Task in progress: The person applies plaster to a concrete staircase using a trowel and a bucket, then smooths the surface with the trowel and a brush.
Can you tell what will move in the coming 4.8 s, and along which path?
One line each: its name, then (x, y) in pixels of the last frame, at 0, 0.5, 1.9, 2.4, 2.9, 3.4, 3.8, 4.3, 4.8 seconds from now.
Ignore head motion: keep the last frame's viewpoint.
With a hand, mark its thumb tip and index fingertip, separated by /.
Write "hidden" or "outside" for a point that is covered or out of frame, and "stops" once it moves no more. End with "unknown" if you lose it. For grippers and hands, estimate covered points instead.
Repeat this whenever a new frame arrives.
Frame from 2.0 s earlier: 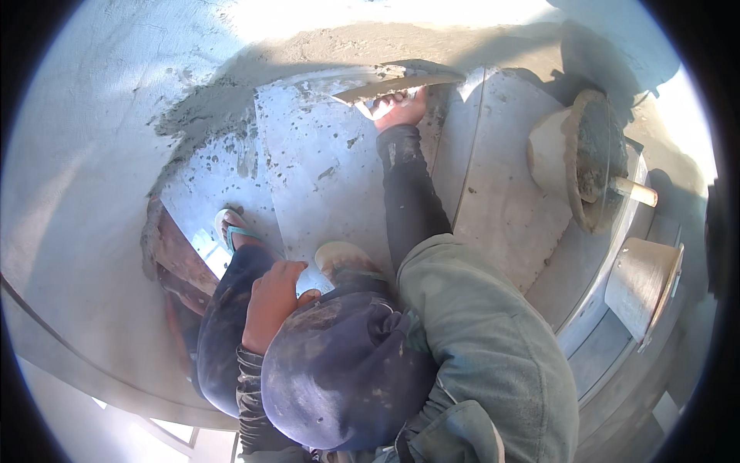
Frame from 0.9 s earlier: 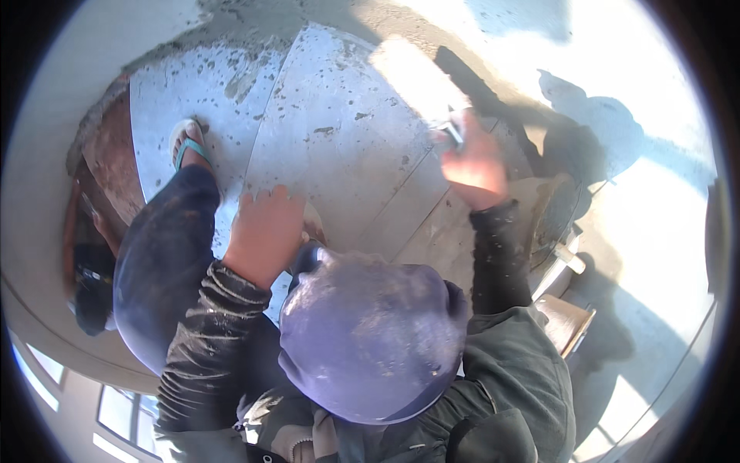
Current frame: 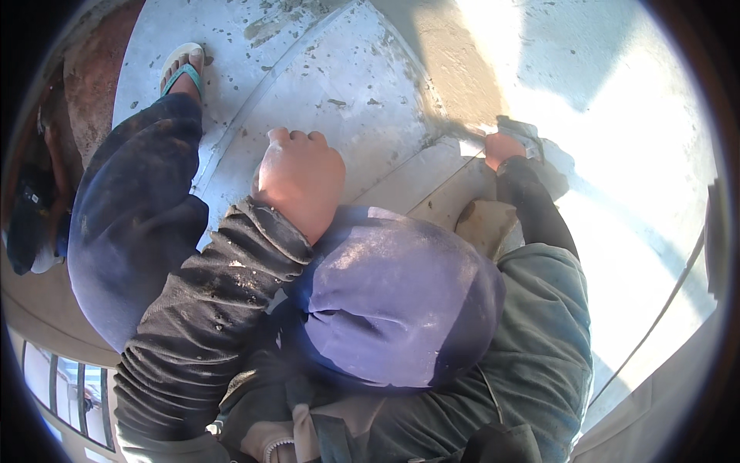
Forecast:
rectangular plastering trowel: (503, 135) (496, 142) (484, 63) (488, 105) (486, 26) (488, 67) (484, 29) (473, 13) (498, 101)
left hand: (315, 184)/(313, 172) (318, 185)/(318, 174) (350, 194)/(343, 169) (353, 176)/(346, 160) (364, 172)/(360, 161) (366, 174)/(360, 160) (360, 157)/(355, 148) (360, 169)/(356, 161) (378, 173)/(373, 159)
right hand: (494, 151)/(493, 151) (489, 157)/(488, 152) (469, 75)/(476, 71) (478, 111)/(479, 112) (482, 44)/(486, 39) (479, 81)/(481, 82) (480, 50)/(484, 46) (455, 23)/(463, 19) (490, 118)/(496, 116)

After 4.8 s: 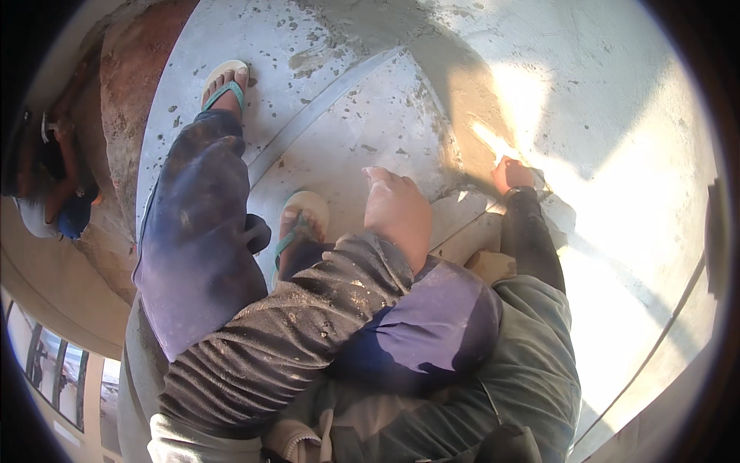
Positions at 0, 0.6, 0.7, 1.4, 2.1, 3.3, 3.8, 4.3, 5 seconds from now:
rectangular plastering trowel: (506, 154) (473, 67) (475, 93) (483, 109) (467, 46) (468, 63) (487, 137) (475, 74) (457, 97)
left hand: (398, 222)/(394, 208) (400, 231)/(395, 217) (407, 233)/(403, 215) (417, 229)/(412, 209) (403, 234)/(398, 214) (408, 233)/(402, 211) (408, 237)/(402, 212) (420, 229)/(410, 199) (413, 229)/(404, 201)
right hand: (498, 170)/(504, 168) (453, 73)/(460, 76) (460, 101)/(463, 105) (468, 120)/(473, 123) (447, 57)/(458, 56) (449, 74)/(466, 76) (480, 151)/(484, 154) (455, 79)/(460, 81) (436, 108)/(450, 114)

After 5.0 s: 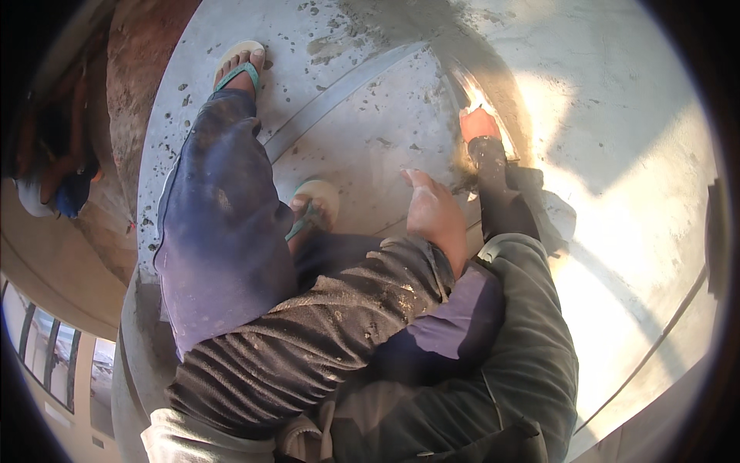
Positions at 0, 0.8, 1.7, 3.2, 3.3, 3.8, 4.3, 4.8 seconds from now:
rectangular plastering trowel: (482, 106) (499, 157) (440, 191) (450, 121) (455, 116) (438, 137) (452, 142) (507, 165)
left hand: (433, 231)/(427, 203) (423, 223)/(422, 218) (359, 228)/(366, 198) (310, 223)/(314, 189) (312, 223)/(320, 191) (316, 223)/(325, 193) (318, 227)/(323, 201) (311, 229)/(320, 200)
right hand: (461, 115)/(473, 122) (485, 161)/(484, 162) (419, 174)/(419, 182) (453, 137)/(442, 120) (459, 133)/(449, 116) (436, 144)/(424, 129) (455, 154)/(444, 141) (508, 185)/(503, 166)

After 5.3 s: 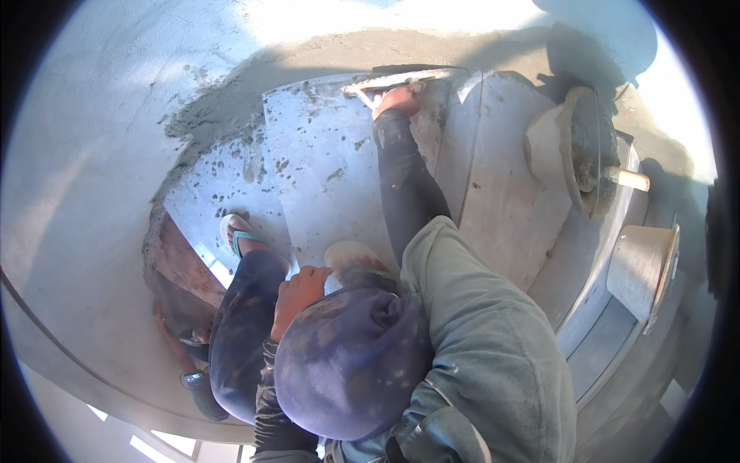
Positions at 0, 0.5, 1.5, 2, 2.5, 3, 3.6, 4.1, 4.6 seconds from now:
rectangular plastering trowel: (400, 80) (387, 106) (375, 69) (280, 140) (358, 47) (402, 11) (404, 8) (460, 20) (371, 11)
left hand: (333, 296)/(327, 272) (338, 288)/(331, 269) (338, 274)/(335, 268) (342, 279)/(341, 274) (344, 272)/(343, 269) (355, 263)/(353, 256) (366, 249)/(362, 243) (365, 252)/(359, 241) (376, 255)/(370, 239)
right hand: (414, 83)/(397, 84) (402, 109)/(385, 114) (394, 62)/(361, 61) (306, 166)/(306, 147) (366, 71)/(367, 51) (427, 33)/(421, 20) (423, 28)/(423, 18) (458, 32)/(466, 28) (385, 29)/(394, 20)

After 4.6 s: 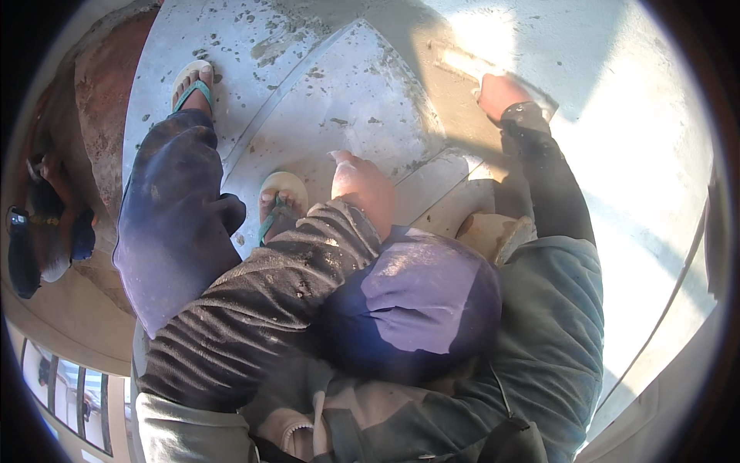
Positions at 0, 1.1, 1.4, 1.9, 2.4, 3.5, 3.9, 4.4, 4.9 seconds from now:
rectangular plastering trowel: (496, 82) (512, 121) (496, 142) (506, 70) (487, 150) (503, 140) (450, 21) (382, 107) (315, 92)
left hand: (367, 210)/(363, 195) (376, 210)/(372, 189) (376, 214)/(370, 191) (371, 214)/(368, 197) (362, 207)/(359, 194) (381, 204)/(376, 183) (369, 194)/(365, 183) (361, 203)/(379, 181) (330, 153)/(329, 148)
right hand: (490, 97)/(495, 98) (500, 125)/(502, 125) (487, 152)/(486, 153) (500, 90)/(502, 79) (481, 159)/(482, 161) (488, 147)/(488, 148) (431, 29)/(433, 31) (396, 157)/(396, 134) (458, 268)/(448, 236)

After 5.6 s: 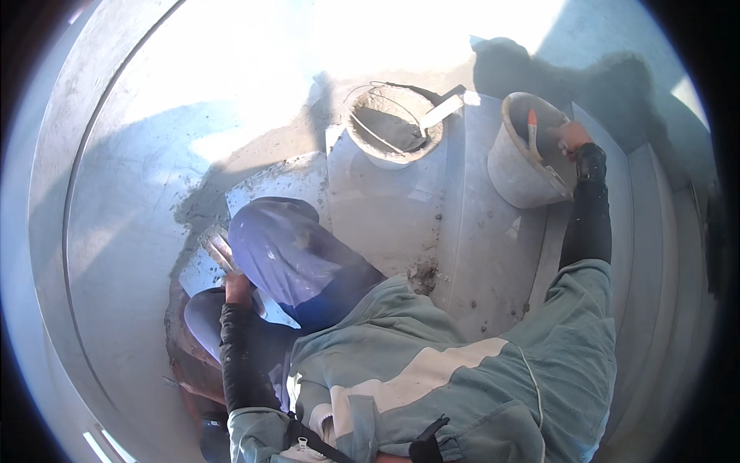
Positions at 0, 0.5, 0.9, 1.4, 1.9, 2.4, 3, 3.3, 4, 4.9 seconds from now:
rectangular plastering trowel: (228, 262) (232, 255) (213, 252) (195, 229) (208, 207) (190, 187) (221, 136) (202, 168) (214, 150) (206, 165)
wide paintbrush with red-tipped handle: (533, 137) (530, 139) (558, 153) (565, 74) (213, 176) (288, 139) (288, 129) (286, 130) (285, 130) (306, 135)
left hand: (252, 270)/(256, 269) (252, 266)/(245, 268) (227, 256)/(227, 262) (208, 233)/(206, 229) (213, 210)/(216, 207) (202, 191)/(202, 197) (225, 148)/(226, 154) (206, 175)/(209, 176) (216, 161)/(213, 163) (210, 171)/(215, 173)
right hand: (551, 132)/(556, 140) (521, 125)/(520, 134) (572, 142)/(573, 146) (570, 119)/(575, 119) (233, 177)/(239, 174) (312, 157)/(317, 154) (314, 149)/(315, 145) (311, 150)/(312, 146) (309, 150)/(312, 146) (324, 157)/(329, 158)

